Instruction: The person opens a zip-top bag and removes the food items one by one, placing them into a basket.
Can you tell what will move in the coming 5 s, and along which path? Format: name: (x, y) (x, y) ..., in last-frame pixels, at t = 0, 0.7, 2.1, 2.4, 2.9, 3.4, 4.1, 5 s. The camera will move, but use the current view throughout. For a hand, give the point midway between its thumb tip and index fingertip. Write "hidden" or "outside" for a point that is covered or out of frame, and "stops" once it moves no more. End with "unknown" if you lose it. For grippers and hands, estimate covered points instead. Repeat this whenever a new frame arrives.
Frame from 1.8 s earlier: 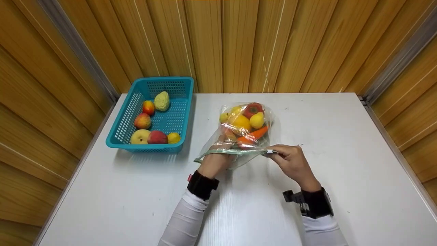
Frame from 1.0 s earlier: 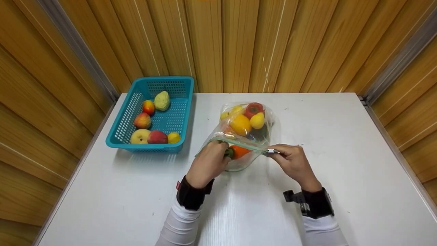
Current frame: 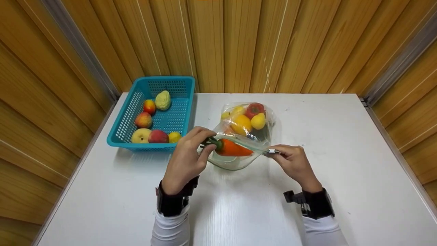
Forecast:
carrot with green top: (231, 148) (220, 141) (175, 114) (177, 118) stops
left hand: (220, 143) (197, 132) (175, 124) (179, 127) (183, 128) (184, 130) (212, 142) (241, 155)

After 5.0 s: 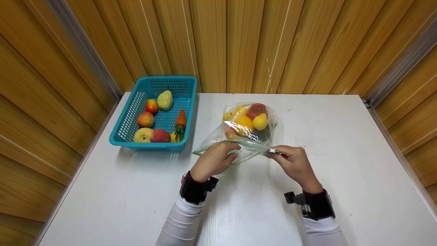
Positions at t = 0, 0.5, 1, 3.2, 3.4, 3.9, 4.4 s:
elongated red-yellow fruit: (231, 133) (231, 133) hidden (236, 152) stops
left hand: (243, 155) (241, 140) (240, 133) (243, 151) (243, 150) (237, 157) (240, 158)

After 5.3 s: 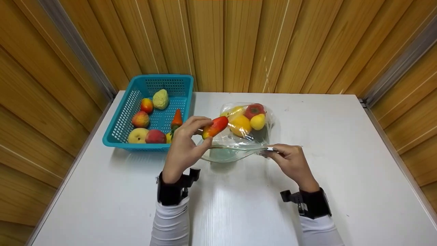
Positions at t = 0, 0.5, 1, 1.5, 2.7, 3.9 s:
elongated red-yellow fruit: (215, 127) (194, 118) (177, 120) (173, 124) (161, 125) (161, 125)
left hand: (216, 132) (197, 122) (181, 123) (178, 126) (203, 130) (236, 156)

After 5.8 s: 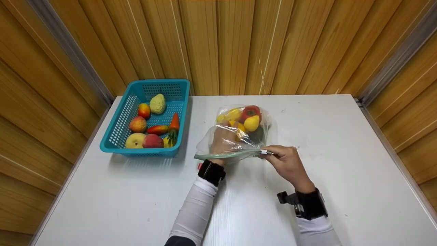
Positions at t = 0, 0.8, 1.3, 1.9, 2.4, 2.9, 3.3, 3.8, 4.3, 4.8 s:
round orange: (237, 130) (237, 137) (237, 144) (236, 153) (234, 157) (232, 158) (229, 161) (224, 159) (218, 158) (203, 140)
left hand: (243, 132) (243, 138) (243, 140) (243, 149) (239, 158) (236, 161) (236, 163) (231, 162) (225, 160) (209, 141)

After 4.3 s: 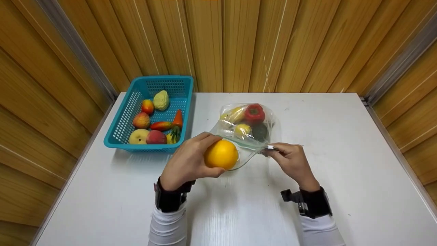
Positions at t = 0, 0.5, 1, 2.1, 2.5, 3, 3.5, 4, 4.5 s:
round orange: (221, 155) (206, 137) (178, 118) (162, 122) stops
left hand: (228, 157) (212, 138) (180, 118) (166, 124) (173, 127) (190, 127) (235, 160) (240, 155) (242, 151)

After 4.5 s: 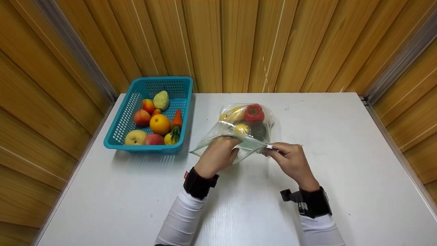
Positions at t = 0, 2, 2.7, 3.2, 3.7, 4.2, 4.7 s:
small yellow pear: (241, 131) hidden (240, 138) (236, 145) (231, 154) (232, 153) (219, 128)
left hand: (241, 151) (250, 136) (245, 147) unknown

